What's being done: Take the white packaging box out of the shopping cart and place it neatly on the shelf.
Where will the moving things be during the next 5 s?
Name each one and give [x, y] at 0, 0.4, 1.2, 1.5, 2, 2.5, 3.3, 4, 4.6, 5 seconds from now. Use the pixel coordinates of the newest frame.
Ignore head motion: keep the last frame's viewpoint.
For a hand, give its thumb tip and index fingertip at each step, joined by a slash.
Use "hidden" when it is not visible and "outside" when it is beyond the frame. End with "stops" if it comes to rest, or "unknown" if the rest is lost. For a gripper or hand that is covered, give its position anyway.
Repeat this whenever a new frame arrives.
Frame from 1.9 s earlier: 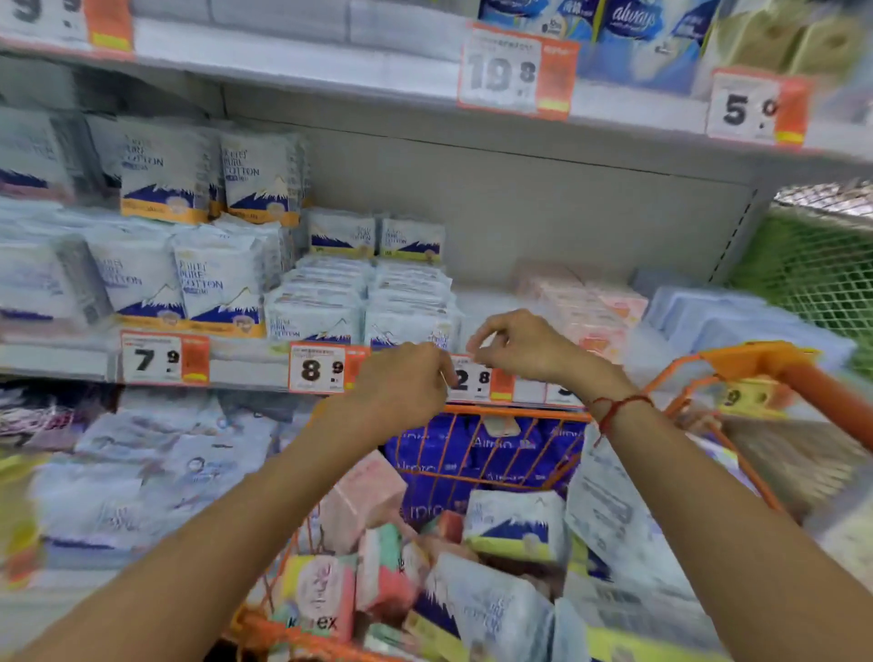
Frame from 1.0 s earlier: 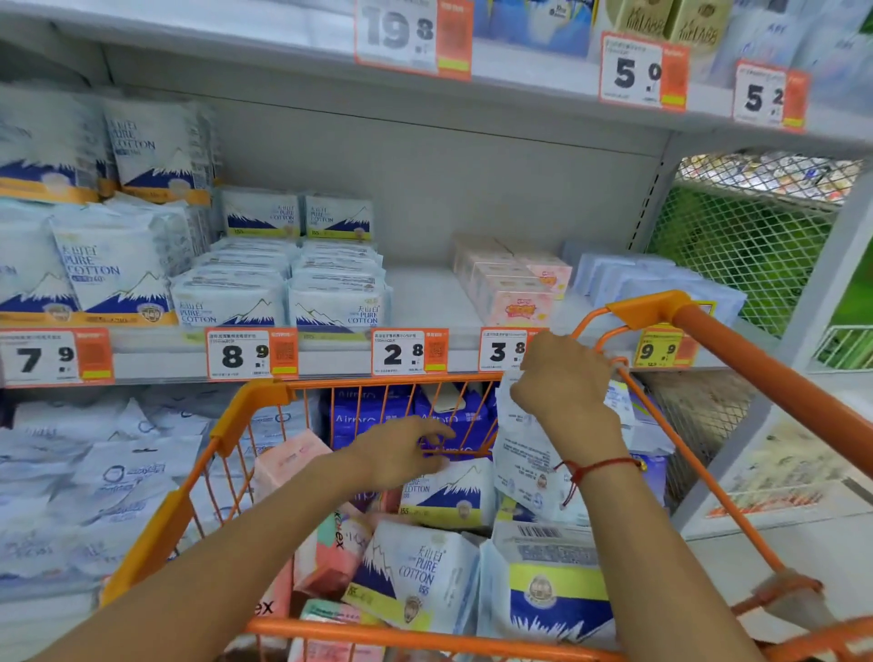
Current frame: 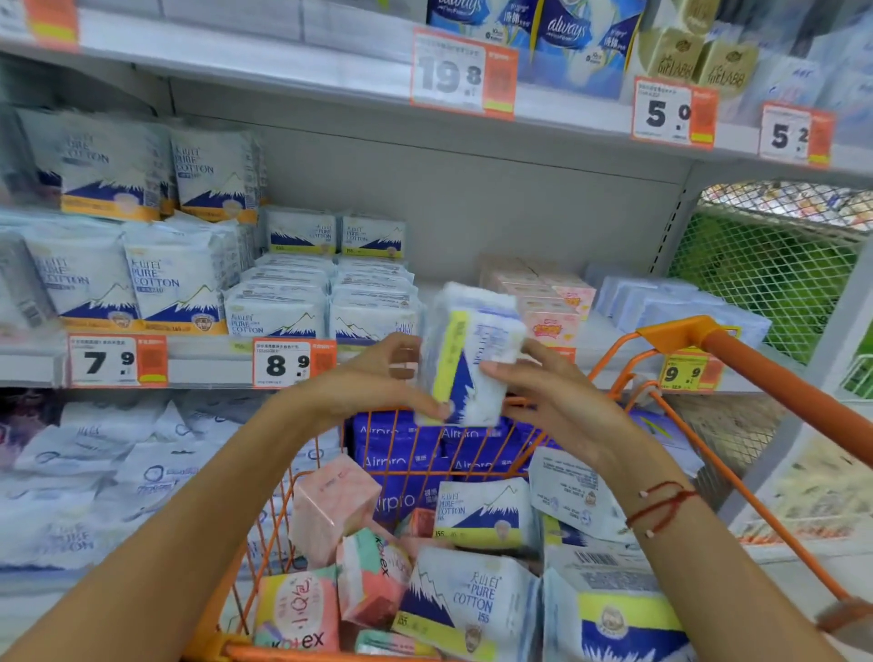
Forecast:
white Pure Cotton pack: [471, 355] [386, 447] [322, 279] [271, 215] [314, 236] [309, 237] [302, 231] stops
white Pure Cotton pack: [484, 515] [484, 515] [426, 386] [418, 278] [386, 230] [371, 240] stops
white Pure Cotton pack: [468, 605] [468, 605] [468, 605] [468, 605] [468, 605] [468, 605] [468, 605] [465, 537] [408, 437] [377, 343]
white Pure Cotton pack: [580, 494] [580, 494] [580, 494] [580, 494] [580, 494] [580, 494] [580, 494] [580, 494] [511, 458] [479, 406]
left hand: [451, 413]/[446, 358] [423, 449]/[407, 403] [295, 240]/[299, 277] [261, 186]/[230, 215] [310, 227]/[274, 223] [282, 237]/[310, 209] [359, 393]/[367, 398] [430, 589]/[439, 534] [376, 483]/[407, 394] [386, 395]/[358, 304]
right hand: [481, 360]/[475, 345] [486, 485]/[485, 471] [445, 404]/[430, 370] [422, 306]/[433, 282] [392, 243]/[394, 205] [390, 250]/[377, 221] [413, 413]/[407, 416] [545, 425]/[558, 419] [500, 472]/[495, 426] [504, 381]/[476, 401]

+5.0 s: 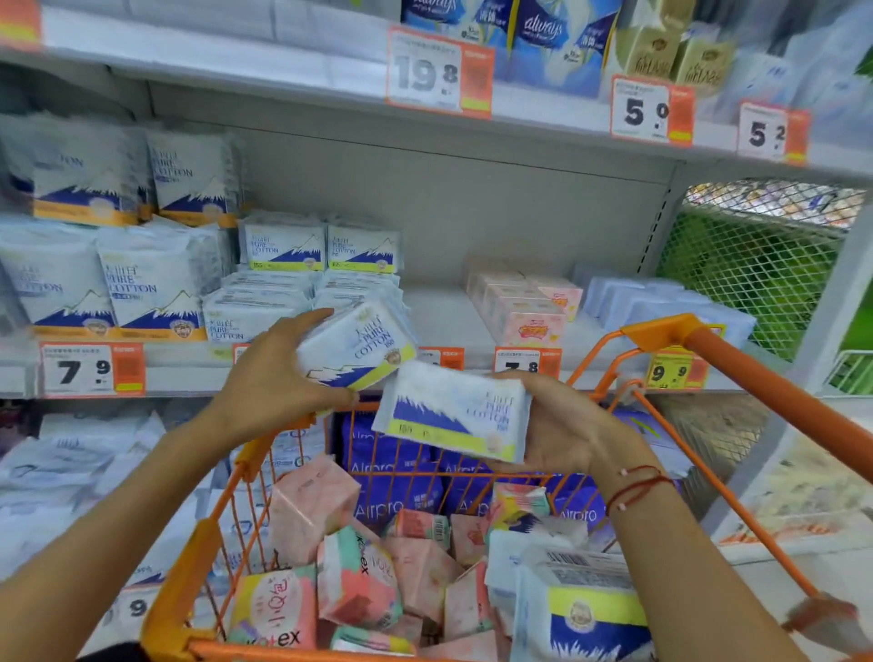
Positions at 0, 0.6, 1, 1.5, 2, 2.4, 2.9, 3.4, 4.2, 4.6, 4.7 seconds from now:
white Pure Cotton pack: [355, 348] [335, 303] [284, 236] [292, 258] [281, 258] [269, 254] stops
white Pure Cotton pack: [454, 411] [448, 340] [427, 252] [363, 260] [353, 256] [362, 263] stops
white Pure Cotton pack: [513, 560] [513, 560] [513, 560] [513, 560] [513, 560] [513, 560] [513, 560] [513, 560] [418, 492] [365, 479] [362, 489]
white Pure Cotton pack: [584, 611] [584, 611] [584, 611] [584, 611] [584, 611] [584, 611] [584, 611] [607, 652] [555, 516] [481, 501] [480, 531]
left hand: [367, 401]/[338, 309] [368, 350]/[323, 298] [282, 285]/[254, 206] [287, 276]/[285, 223] [275, 263]/[277, 219] [363, 271]/[370, 245] [485, 523]/[475, 532] [509, 507]/[497, 531] [399, 521]/[430, 461] [361, 513]/[384, 440] [384, 521]/[389, 445]
right hand: [486, 384]/[458, 405] [472, 353]/[456, 343] [433, 256]/[449, 252] [369, 261]/[406, 233] [363, 266]/[383, 230] [425, 309]/[428, 286] [513, 520]/[542, 522] [556, 613]/[537, 534] [509, 440]/[548, 467] [477, 477]/[516, 452] [496, 528]/[529, 489]

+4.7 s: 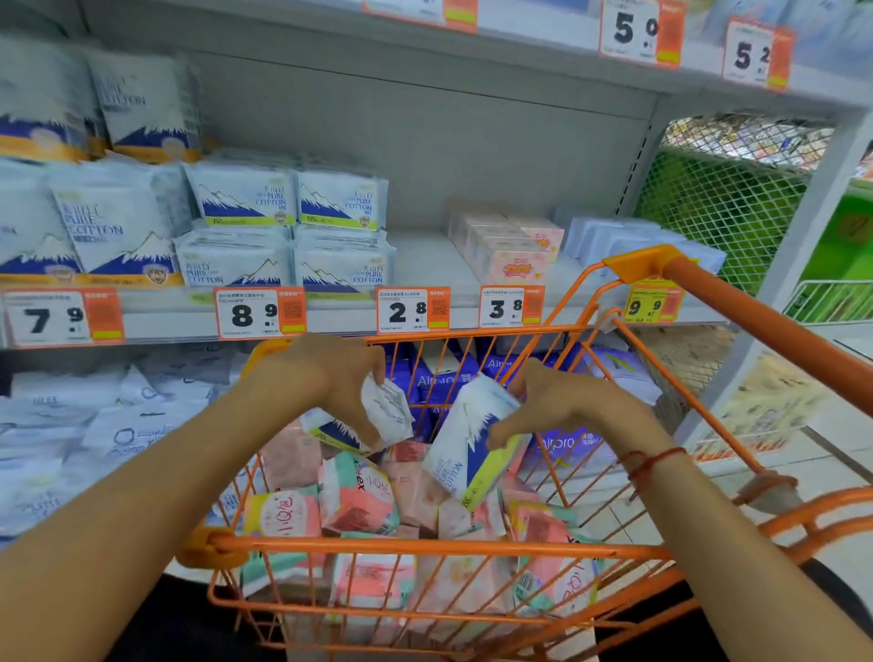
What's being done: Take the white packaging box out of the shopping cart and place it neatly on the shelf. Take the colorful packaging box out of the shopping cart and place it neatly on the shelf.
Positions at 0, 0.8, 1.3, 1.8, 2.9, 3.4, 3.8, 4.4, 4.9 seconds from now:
white Pure Cotton pack: [362, 415] [359, 376] [268, 153] [254, 212] [240, 211] stops
white Pure Cotton pack: [477, 442] [502, 389] [422, 207] [356, 185] [346, 211] stops
colorful Kotex pack: [357, 494] [357, 494] [357, 494] [357, 494] [357, 494] [357, 494] [365, 492] [383, 412] [417, 355]
colorful Kotex pack: [471, 519] [471, 519] [471, 519] [471, 519] [471, 519] [471, 519] [461, 472] [447, 405] [462, 285]
left hand: [383, 447]/[383, 379] [378, 361]/[374, 346] [269, 145]/[250, 115] [249, 201]/[249, 181] [392, 299]/[393, 291] [373, 492]/[396, 470] [358, 492]/[375, 463] [367, 448]/[391, 382] [429, 378]/[427, 373]
right hand: [489, 446]/[518, 412] [486, 385]/[498, 358] [407, 214]/[438, 169] [345, 192]/[377, 148] [440, 305]/[433, 307] [455, 501]/[459, 475] unknown

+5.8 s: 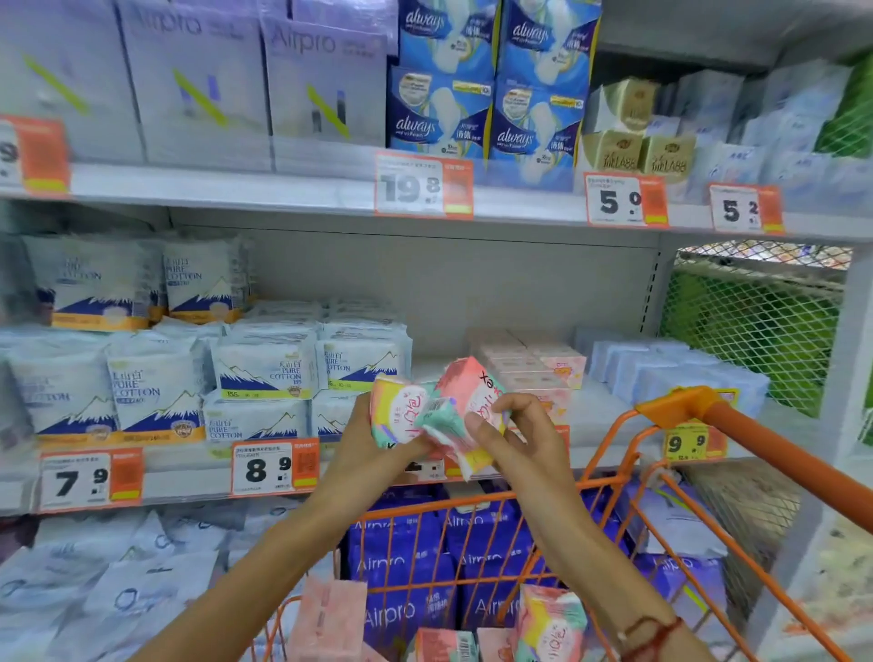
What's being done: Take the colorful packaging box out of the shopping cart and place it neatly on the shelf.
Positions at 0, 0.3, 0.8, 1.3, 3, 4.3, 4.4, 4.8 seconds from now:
colorful Kotex pack: [401, 412] [413, 384] [468, 367] [458, 379] [438, 350] [430, 353] stops
colorful Kotex pack: [465, 412] [478, 351] [502, 327] [445, 339] [429, 335] stops
left hand: [442, 438]/[406, 394] [447, 395]/[408, 366] [461, 378]/[459, 338] [440, 374]/[449, 361] [438, 357]/[442, 349] [477, 379]/[475, 357] [477, 391]/[475, 371] [435, 515]/[435, 501]
right hand: [464, 419]/[483, 405] [483, 345]/[473, 349] [497, 335]/[507, 315] [449, 350]/[441, 324] [476, 336]/[468, 332] [504, 338]/[492, 341] [506, 362]/[490, 365] [476, 499]/[471, 503]

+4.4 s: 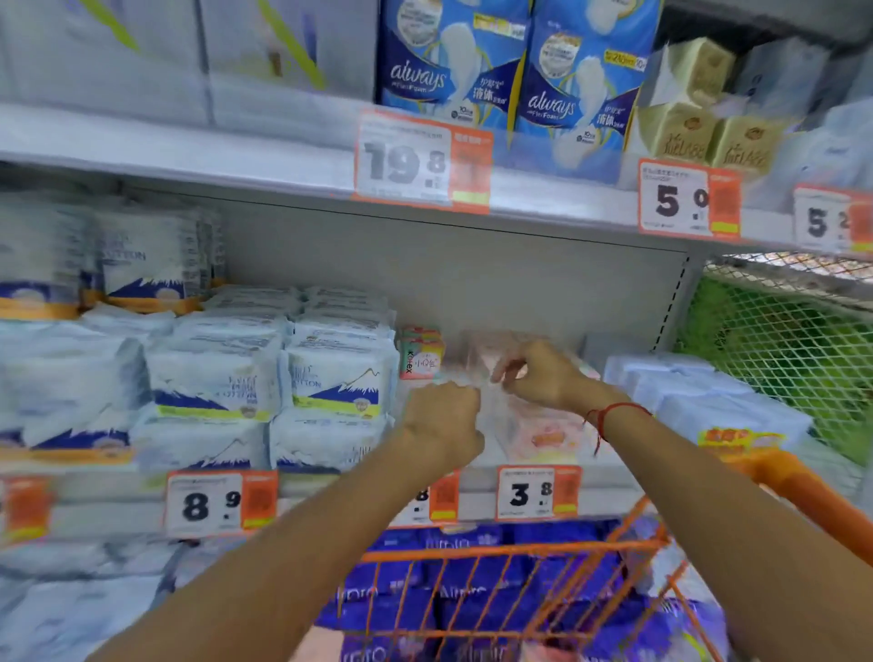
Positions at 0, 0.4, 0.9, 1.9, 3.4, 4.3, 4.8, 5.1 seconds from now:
colorful Kotex pack: hidden outside outside outside [392, 545] [387, 475] [428, 416] [471, 425]
colorful Kotex pack: hidden outside outside outside [510, 549] [511, 540] [514, 386] [518, 347]
left hand: [476, 419]/[474, 392] [412, 598]/[414, 573] outside/[391, 652] outside/[413, 649] [357, 476]/[411, 525] [408, 452]/[406, 446] [440, 421]/[418, 415] [463, 422]/[467, 370]
right hand: [511, 382]/[492, 385] [466, 571]/[460, 571] outside outside [526, 488]/[515, 471] [534, 488]/[512, 456] [503, 380]/[517, 354] [515, 359]/[521, 316]

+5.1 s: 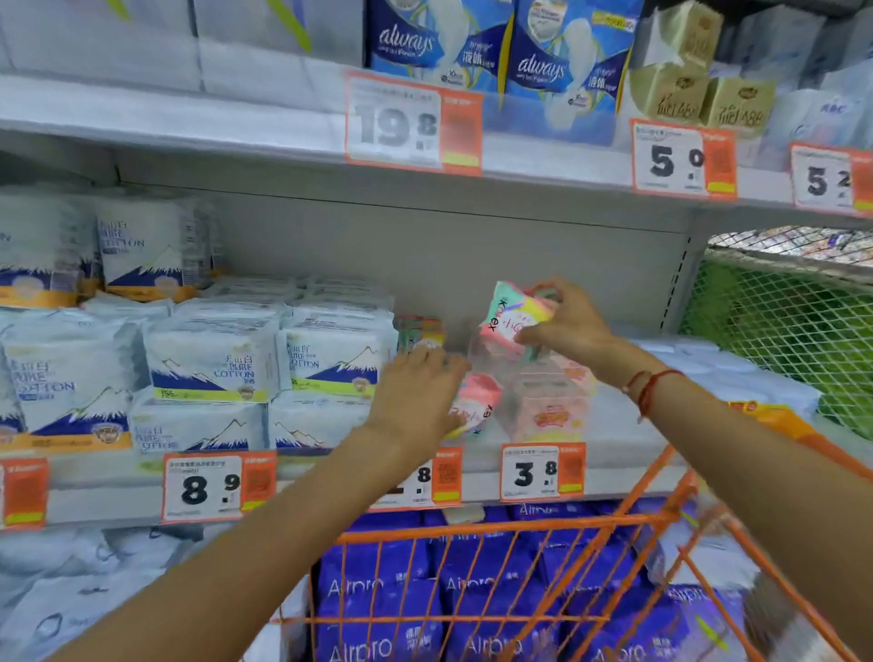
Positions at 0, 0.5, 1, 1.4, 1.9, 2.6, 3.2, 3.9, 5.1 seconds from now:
colorful Kotex pack: [472, 404] [467, 397] [454, 398] [454, 398] [454, 398] [463, 359] [427, 382] [437, 374] [428, 394]
colorful Kotex pack: [517, 319] [487, 335] [449, 320] [428, 363] [427, 359] [428, 347] stops
left hand: [464, 402]/[467, 350] [458, 387]/[462, 354] [387, 332]/[382, 301] [371, 343]/[367, 335] [372, 342]/[368, 336] [407, 320]/[416, 299] [409, 322]/[423, 311] [421, 367]/[422, 360] [355, 651]/[370, 627]
right hand: [515, 337]/[520, 294] [486, 350]/[498, 309] [457, 333]/[456, 297] [430, 369]/[425, 335] [428, 360]/[420, 327] [462, 368]/[448, 342] [451, 398]/[441, 355] [451, 371]/[440, 344] [471, 646]/[454, 635]

